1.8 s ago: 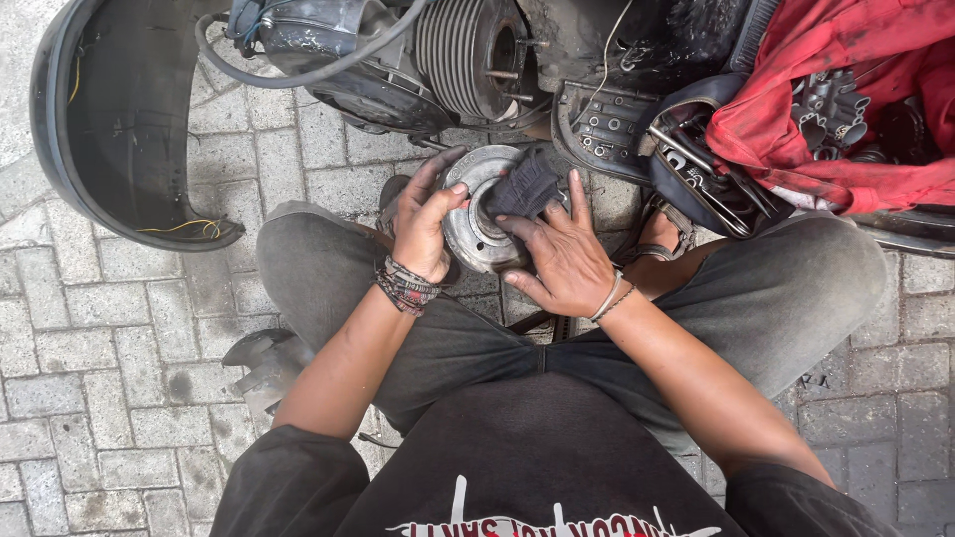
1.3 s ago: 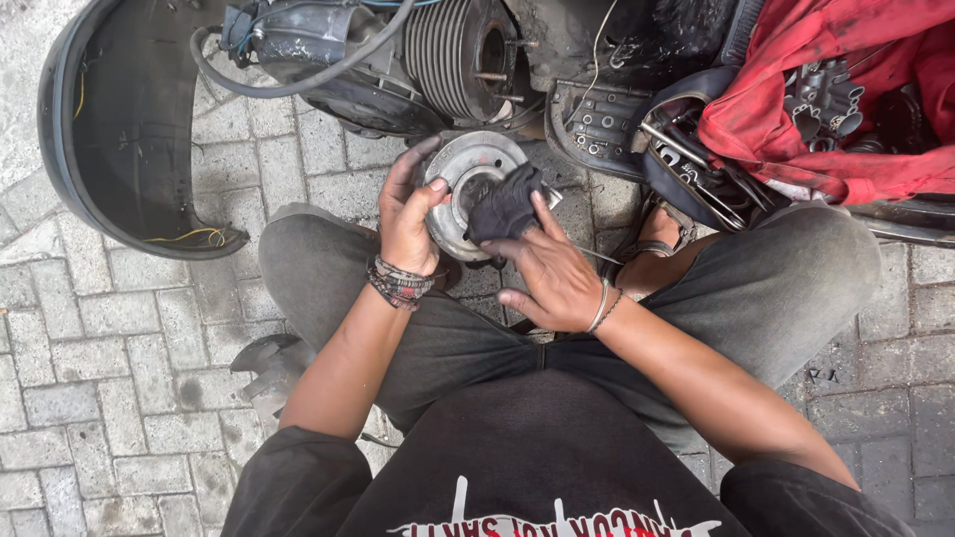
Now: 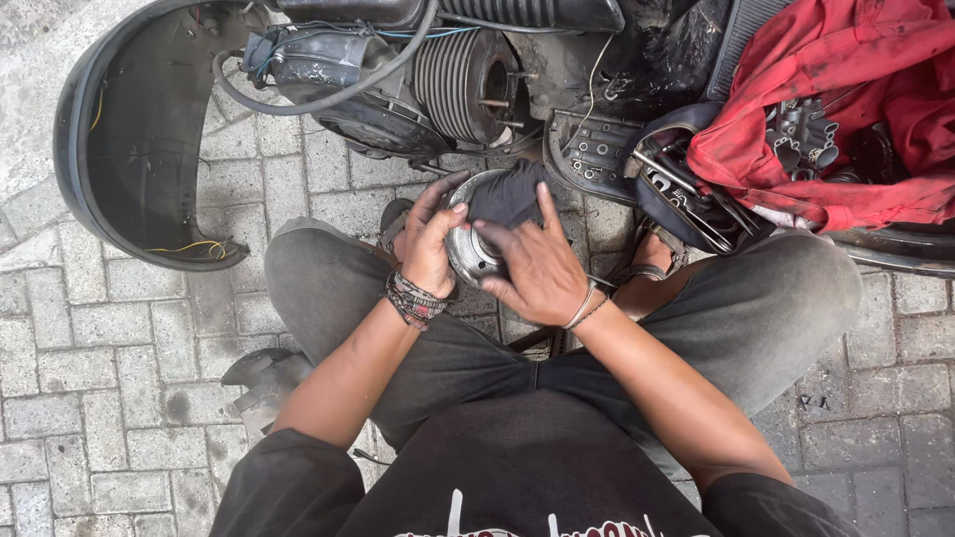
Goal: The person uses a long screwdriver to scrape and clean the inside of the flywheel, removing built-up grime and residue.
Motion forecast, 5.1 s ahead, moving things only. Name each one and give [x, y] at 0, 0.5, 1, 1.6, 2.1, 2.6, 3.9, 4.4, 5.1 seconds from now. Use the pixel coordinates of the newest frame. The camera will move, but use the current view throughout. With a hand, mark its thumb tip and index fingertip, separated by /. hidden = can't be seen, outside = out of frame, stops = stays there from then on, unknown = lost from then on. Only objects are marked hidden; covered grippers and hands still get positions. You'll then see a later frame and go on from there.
round finned metal flywheel: [489, 227] [489, 218] [486, 205] [478, 196] [494, 214] [486, 206] [462, 197] [483, 200] [488, 199]
small dark rag: [509, 197] [500, 226] [490, 224] [515, 221] [512, 218] [507, 191] [517, 230] [532, 225] [522, 207]
left hand: [463, 209]/[462, 177] [456, 204]/[447, 166] [450, 196]/[441, 158] [439, 188]/[428, 152] [462, 202]/[452, 164] [460, 194]/[448, 161] [453, 200]/[434, 161] [459, 190]/[445, 155] [482, 194]/[461, 157]
right hand: [481, 281]/[477, 221] [463, 313]/[456, 252] [466, 302]/[457, 245] [491, 291]/[494, 229] [480, 293]/[480, 229] [473, 268]/[476, 194] [607, 216]/[550, 187] [559, 233]/[524, 226] [517, 233]/[502, 202]

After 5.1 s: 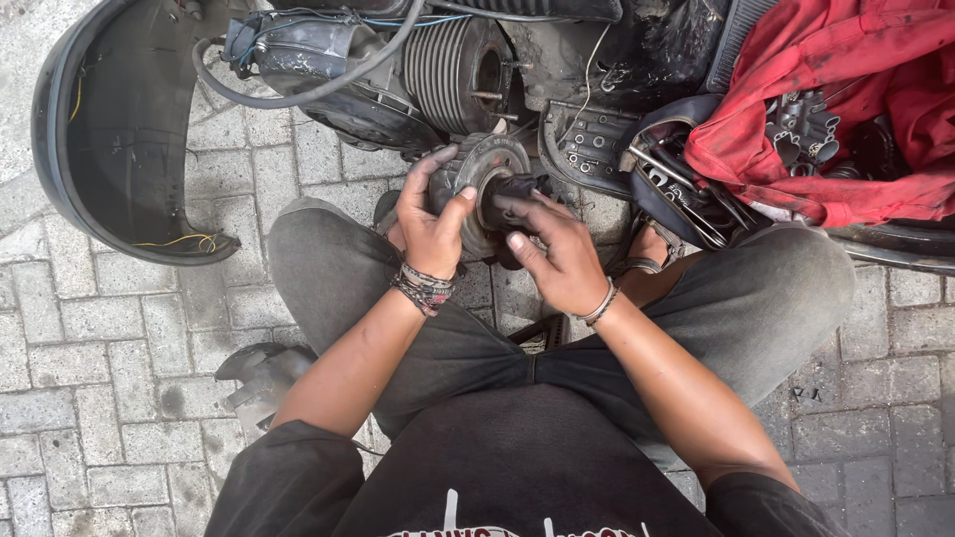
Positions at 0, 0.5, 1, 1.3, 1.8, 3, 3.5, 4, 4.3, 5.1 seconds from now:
round finned metal flywheel: [480, 195] [474, 193] [461, 196] [464, 207] [448, 193] [476, 257] [496, 249] [503, 246] [480, 230] [457, 193]
small dark rag: [515, 204] [518, 196] [553, 226] [536, 240] [496, 221] [573, 218] hidden hidden hidden hidden
long metal screwdriver: [589, 269] [589, 269] [589, 269] [589, 269] [589, 269] [589, 269] hidden hidden hidden [560, 228]
left hand: [474, 190]/[453, 152] [429, 181]/[427, 146] [405, 181]/[408, 140] [410, 194]/[417, 144] [417, 210]/[398, 158] [484, 244]/[476, 218] [503, 236]/[493, 216] [508, 234]/[500, 210] [480, 215]/[469, 186] [405, 184]/[402, 131]
right hand: [510, 232]/[495, 200] [494, 248]/[507, 181] [602, 221]/[576, 211] [551, 315]/[532, 260] [482, 289]/[478, 234] [563, 231]/[564, 228] [574, 264]/[578, 259] [576, 254]/[585, 227] [584, 236]/[593, 235] [566, 232]/[554, 218]

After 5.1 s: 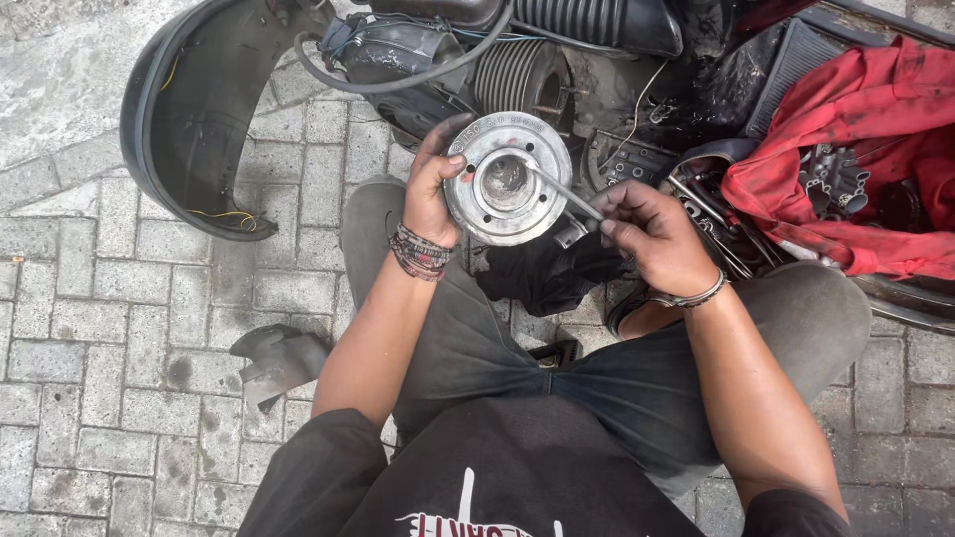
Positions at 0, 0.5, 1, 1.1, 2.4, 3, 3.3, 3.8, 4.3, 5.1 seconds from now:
round finned metal flywheel: [507, 178] [524, 177] [529, 185] [529, 186] [537, 187] [535, 188] [538, 191] [532, 186] [619, 187] [641, 170]
long metal screwdriver: [600, 216] [631, 207] [643, 209] [641, 210] [642, 226] [645, 226] [647, 228] [635, 208] [689, 179] [694, 176]
left hand: [463, 161]/[468, 115] [480, 166]/[490, 119] [488, 176]/[500, 129] [489, 177]/[503, 131] [496, 188]/[510, 138] [496, 195]/[510, 143] [501, 202]/[518, 149] [495, 198]/[510, 146] [597, 180]/[622, 121] [644, 140]/[632, 146]
right hand: [602, 225]/[593, 211] [615, 207]/[611, 207] [600, 212]/[607, 206] [596, 212]/[604, 209] [598, 226]/[607, 227] [602, 226]/[612, 225] [600, 228]/[619, 233] [616, 205]/[621, 211] [646, 180]/[656, 167] [656, 167]/[680, 150]

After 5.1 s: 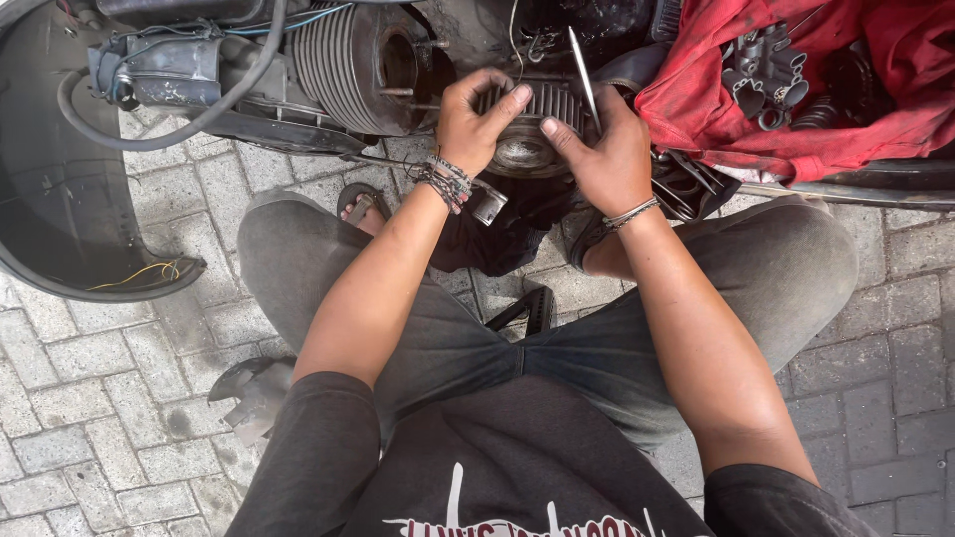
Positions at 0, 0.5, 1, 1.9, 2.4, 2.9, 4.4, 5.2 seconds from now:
round finned metal flywheel: [531, 127] [528, 108] stops
long metal screwdriver: [595, 116] [609, 137] [587, 194] [579, 192] [579, 192] [582, 194] [596, 199] [601, 197]
left hand: [524, 88]/[515, 96] [528, 89]/[502, 91] [535, 92]/[503, 87] [525, 110]/[498, 96] stops
right hand: [546, 121]/[570, 88] [607, 139]/[605, 102] [568, 194]/[544, 153] [564, 196]/[540, 157] [563, 193]/[536, 157] stops

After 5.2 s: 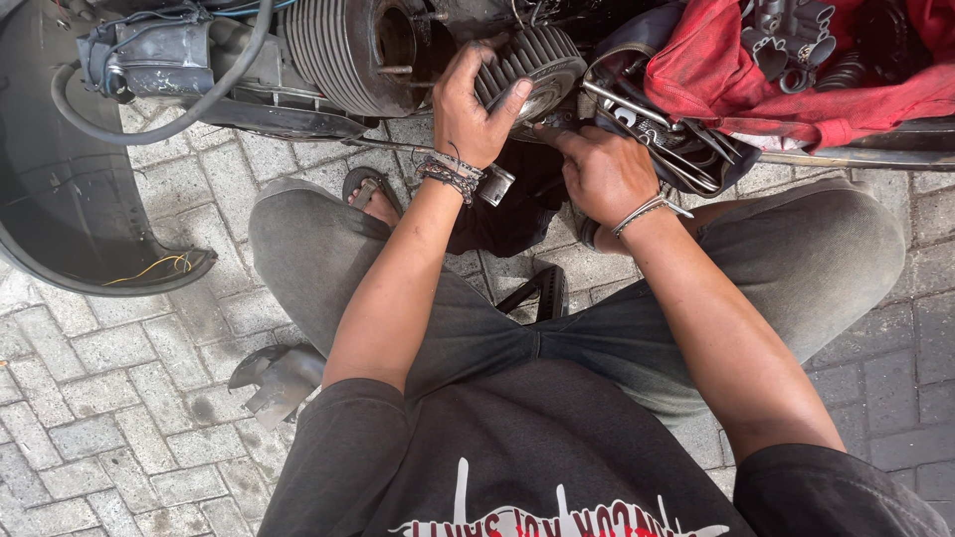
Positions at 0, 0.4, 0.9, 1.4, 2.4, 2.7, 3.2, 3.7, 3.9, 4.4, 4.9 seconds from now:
long metal screwdriver: [609, 169] [608, 168] [609, 168] [597, 172] [594, 162] [595, 164] [593, 164] [587, 168] [587, 165] [584, 173] [594, 167]
right hand: [572, 160]/[541, 127] [572, 160]/[541, 129] [570, 159]/[540, 129] [559, 165]/[523, 140] [561, 152]/[530, 134] [561, 152]/[529, 134] [555, 150]/[523, 133] [553, 151]/[528, 132] [556, 150]/[528, 130] [551, 161]/[526, 144] [572, 161]/[543, 126]

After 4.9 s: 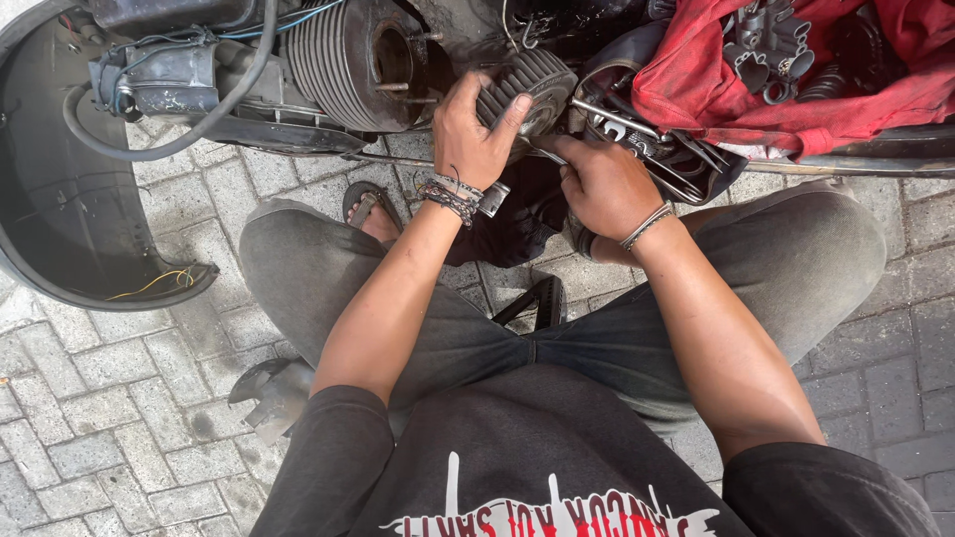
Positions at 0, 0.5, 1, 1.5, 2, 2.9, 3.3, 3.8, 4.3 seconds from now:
left hand: [526, 97]/[496, 97] [536, 100]/[501, 97] [521, 93]/[503, 89] [517, 92]/[500, 97] [514, 89]/[502, 92] [511, 89]/[495, 97] stops

